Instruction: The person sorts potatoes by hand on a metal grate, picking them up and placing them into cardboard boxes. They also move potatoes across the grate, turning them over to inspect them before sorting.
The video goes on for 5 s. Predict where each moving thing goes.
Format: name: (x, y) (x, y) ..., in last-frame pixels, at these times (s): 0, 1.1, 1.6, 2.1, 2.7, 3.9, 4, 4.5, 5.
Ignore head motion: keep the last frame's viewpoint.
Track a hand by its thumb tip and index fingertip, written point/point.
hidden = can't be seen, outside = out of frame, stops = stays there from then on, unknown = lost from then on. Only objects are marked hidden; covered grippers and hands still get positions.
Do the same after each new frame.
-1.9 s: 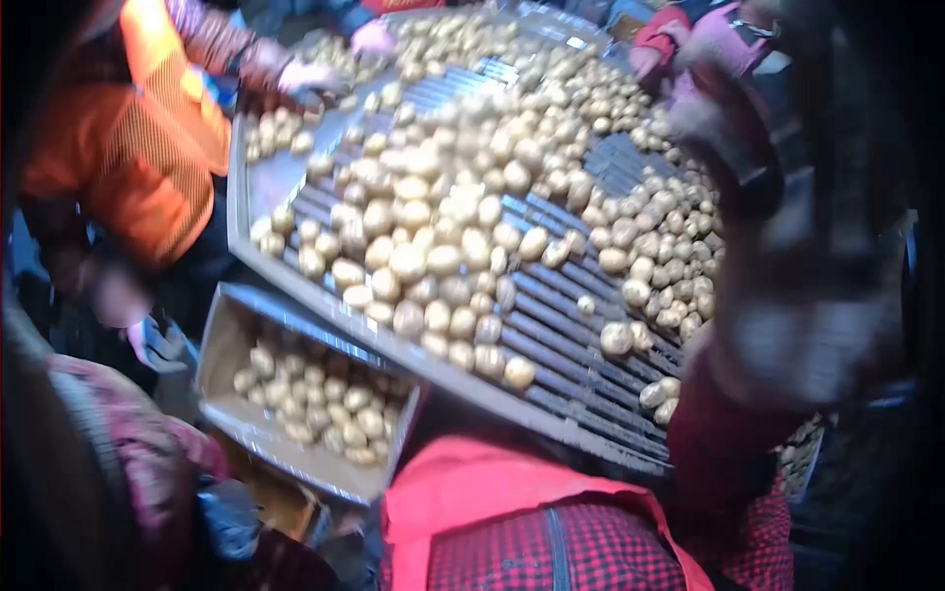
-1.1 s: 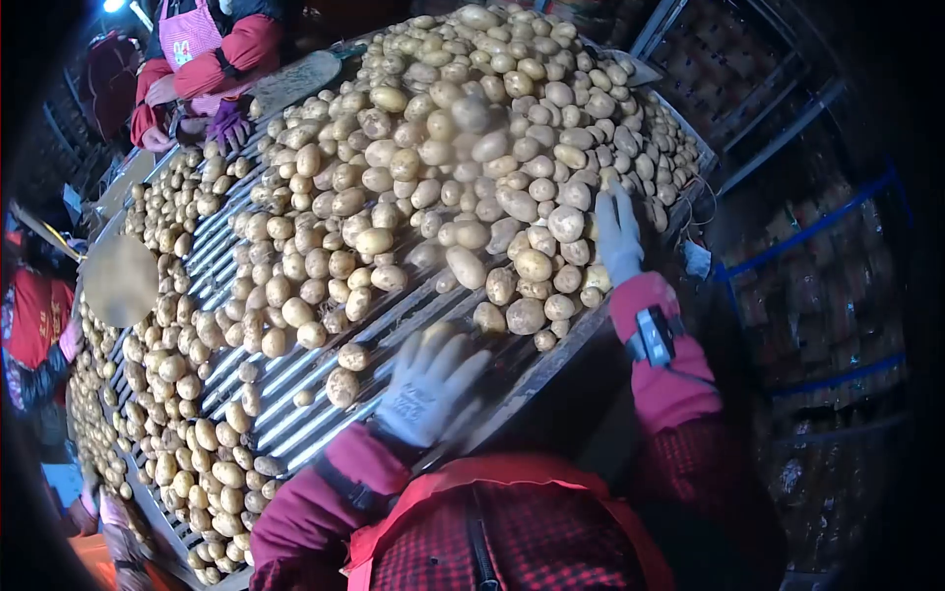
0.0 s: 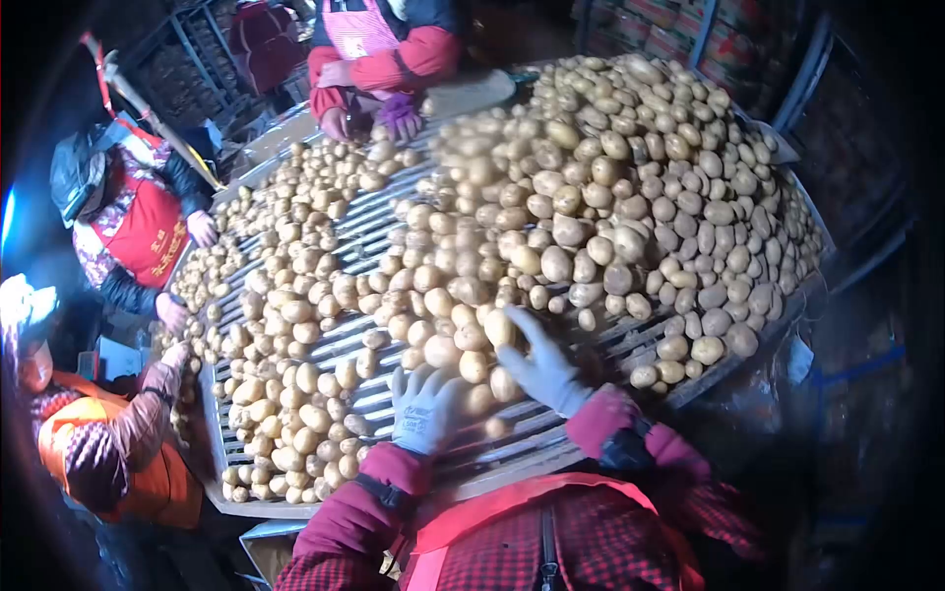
large round brownish potato: hidden (512, 415) (435, 399) (449, 439) (462, 459) (477, 441) (475, 440) (460, 447) (459, 445)
large oblong pale potato: hidden (555, 268) (555, 268) (537, 272) (457, 411) (453, 419) (450, 418) (459, 404) (461, 401)
left hand: (460, 404)/(460, 382) (427, 397)/(416, 370) (459, 406)/(435, 364) (417, 414)/(444, 397) (427, 416)/(466, 399) (451, 419)/(483, 409) (450, 419)/(480, 406) (444, 410)/(475, 391) (445, 408)/(471, 393)
right hand: (506, 349)/(512, 311) (706, 306)/(700, 293) (477, 376)/(470, 340) (528, 291)/(531, 258) (525, 292)/(524, 259) (496, 337)/(489, 298) (542, 312)/(542, 276) (642, 296)/(648, 272) (547, 300)/(560, 271)

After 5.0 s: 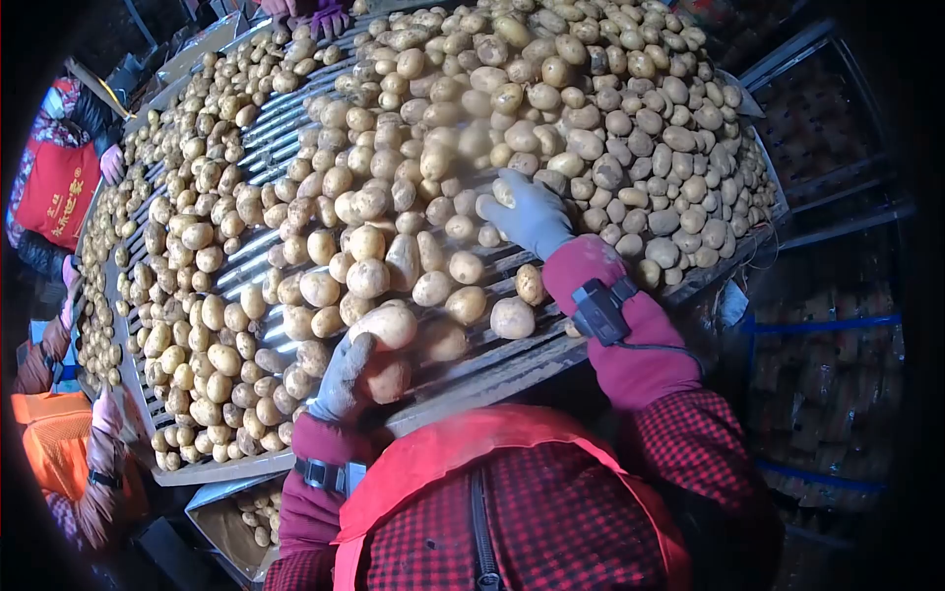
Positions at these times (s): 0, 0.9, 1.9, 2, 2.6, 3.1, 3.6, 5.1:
large round brownish potato: (385, 377) (390, 379) (367, 325) (345, 289) (388, 319) (405, 310) (421, 298) (336, 447)
large oblong pale potato: (384, 327) (379, 330) (331, 264) (302, 240) (393, 256) (438, 257) (443, 244) (239, 452)
long narrow pale potato: hidden hidden (505, 233) (489, 237) (598, 280) (588, 289) (584, 288) (349, 384)
dark blemished potato: hidden hidden (489, 259) (475, 266) (571, 308) (561, 316) (565, 317) (350, 417)
left hand: (365, 336)/(396, 315) (361, 339)/(395, 309) (306, 286)/(347, 253) (297, 257)/(331, 234) (390, 263)/(401, 254) (444, 266)/(440, 249) (440, 262)/(451, 237) (236, 465)/(263, 416)
right hand: (485, 206)/(499, 174) (574, 175)/(578, 150) (507, 242)/(487, 217) (497, 246)/(476, 223) (595, 257)/(565, 275) (597, 268)/(555, 285) (581, 282)/(560, 280) (336, 378)/(321, 369)

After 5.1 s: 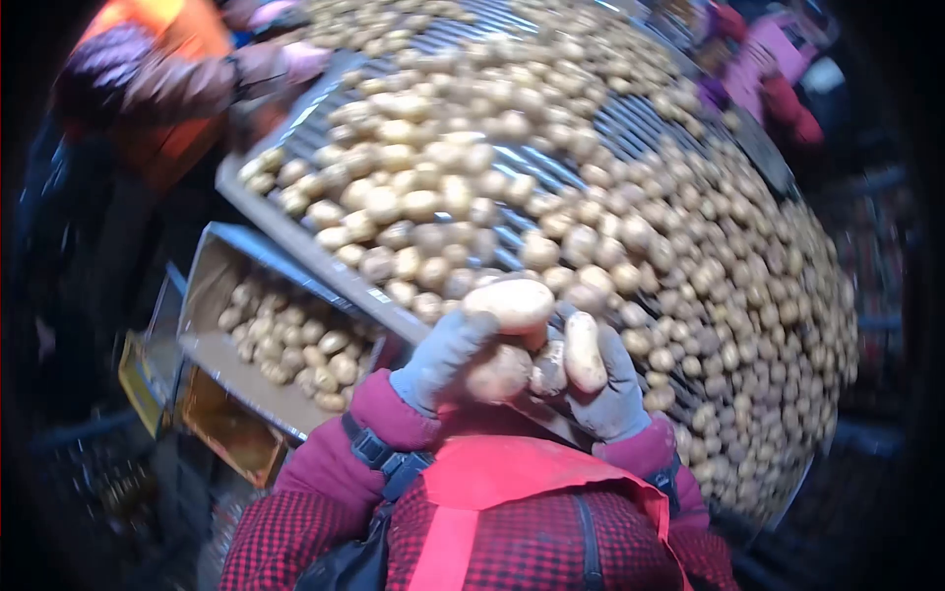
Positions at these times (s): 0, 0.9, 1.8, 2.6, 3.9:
long narrow pale potato: (583, 352) (159, 444) hidden hidden hidden
dark blemished potato: (548, 369) (178, 459) hidden hidden hidden
left hand: (496, 310)/(538, 301) (222, 477)/(224, 471) (513, 310)/(523, 263) (555, 293)/(561, 257) (299, 293)/(331, 274)
right hand: (592, 340)/(562, 314) (182, 438)/(191, 416) (535, 395)/(503, 369) (581, 259)/(598, 217) (586, 292)/(570, 280)

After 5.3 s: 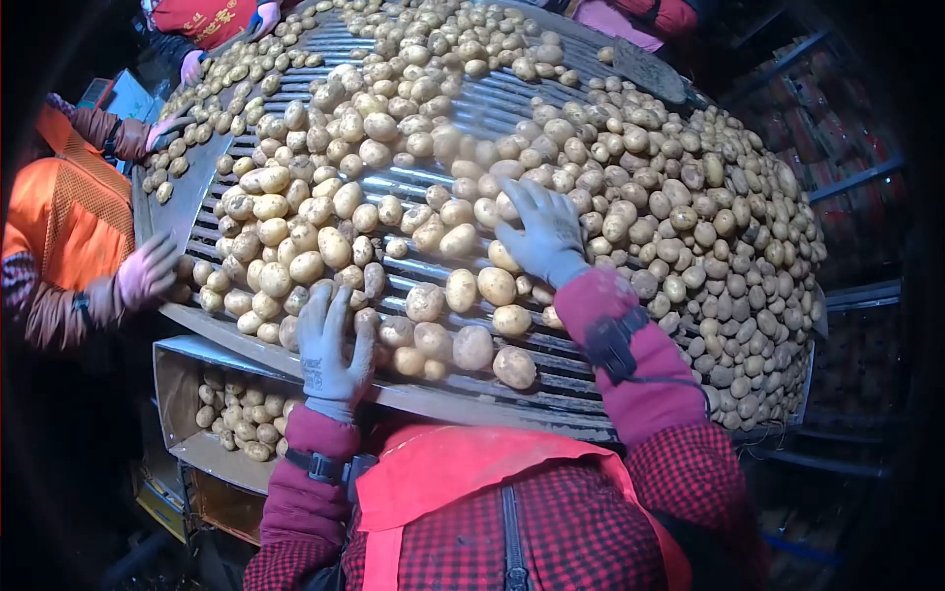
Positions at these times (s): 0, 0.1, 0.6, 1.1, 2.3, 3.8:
round pinkish potato: (472, 349) (472, 349) (472, 349) (514, 372) (240, 475) hidden
spotted yellow potato: (514, 366) (514, 366) (514, 366) hidden (271, 409) hidden
large round pale potato: hidden hidden (557, 251) (555, 397) (310, 457) hidden
left hand: (367, 324)/(349, 289) (365, 323)/(348, 289) (367, 326)/(353, 291) (478, 367)/(517, 337) (210, 478)/(225, 452) (235, 430)/(218, 415)
right hand: (503, 224)/(507, 176) (498, 213)/(497, 169) (598, 224)/(530, 227) (545, 372)/(529, 357) (270, 432)/(266, 413) (300, 421)/(290, 408)

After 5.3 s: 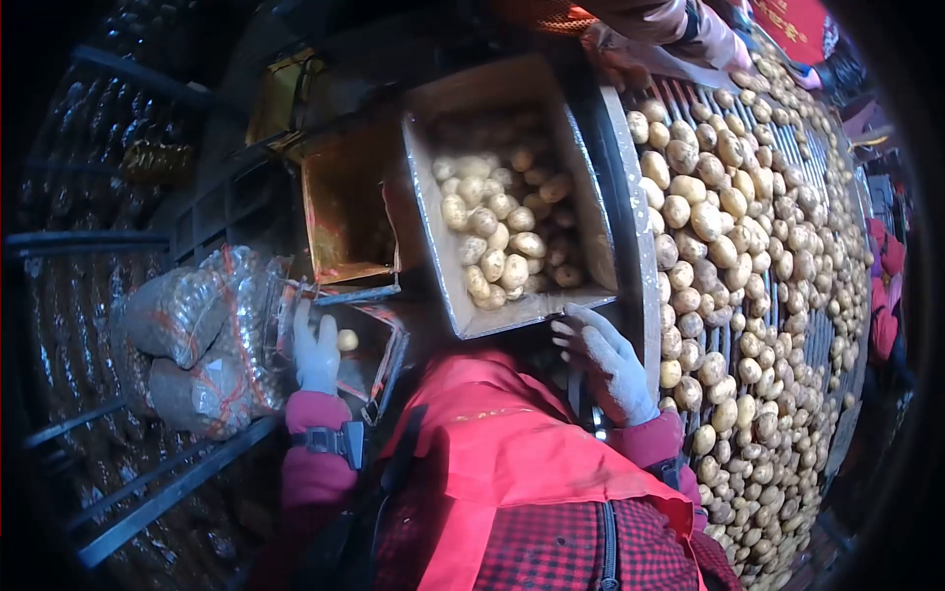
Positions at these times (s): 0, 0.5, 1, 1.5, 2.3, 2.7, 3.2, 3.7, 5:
small yellow potato: hidden hidden hidden hidden (740, 428) (738, 429) (744, 429) (742, 426) (718, 435)
left hand: (326, 317)/(311, 300) (496, 258)/(489, 253) (591, 187)/(602, 158) (732, 307)/(766, 290) (821, 227)/(822, 202) (812, 249)/(815, 234) (827, 207)/(835, 196) (824, 204)/(827, 187) (722, 317)/(752, 299)
right hand: (588, 330)/(570, 310) (589, 334)/(579, 307) (595, 324)/(583, 297) (751, 429)/(751, 400) (745, 429)/(749, 408) stops

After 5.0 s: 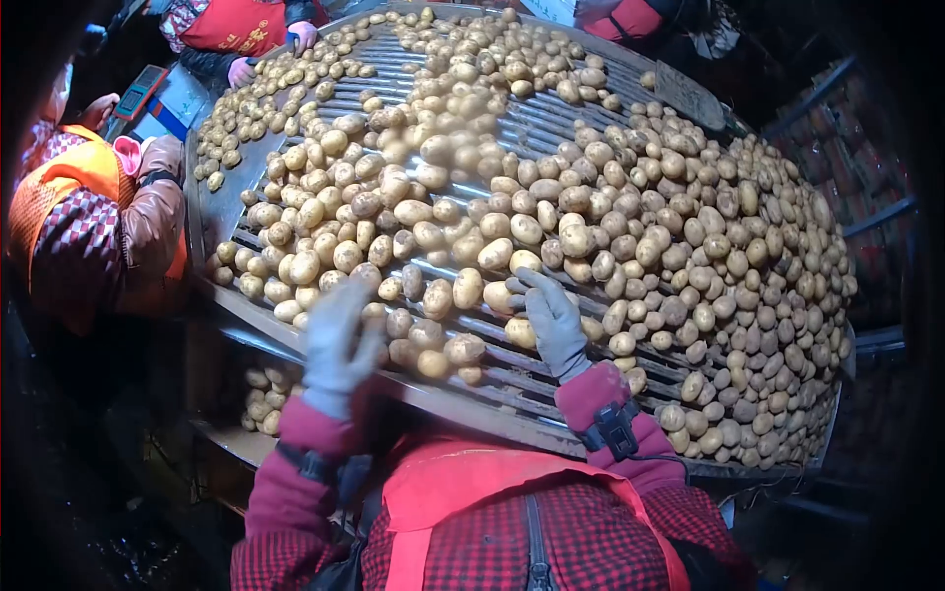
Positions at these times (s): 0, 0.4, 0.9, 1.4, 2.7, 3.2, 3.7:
small yellow potato: (521, 332) (536, 341) hidden hidden (548, 317) (549, 323) (548, 306)
left hand: (362, 319)/(349, 286) (452, 267)/(448, 242) (443, 272)/(448, 249) (522, 290)/(536, 257) (472, 147)/(490, 132) (444, 161)/(453, 141) (503, 222)/(525, 188)
right hand: (530, 295)/(520, 274) (568, 323)/(548, 306) (554, 326)/(531, 310) (555, 300)/(525, 284) (577, 281)/(534, 284) (578, 287)/(541, 288) (590, 276)/(543, 268)

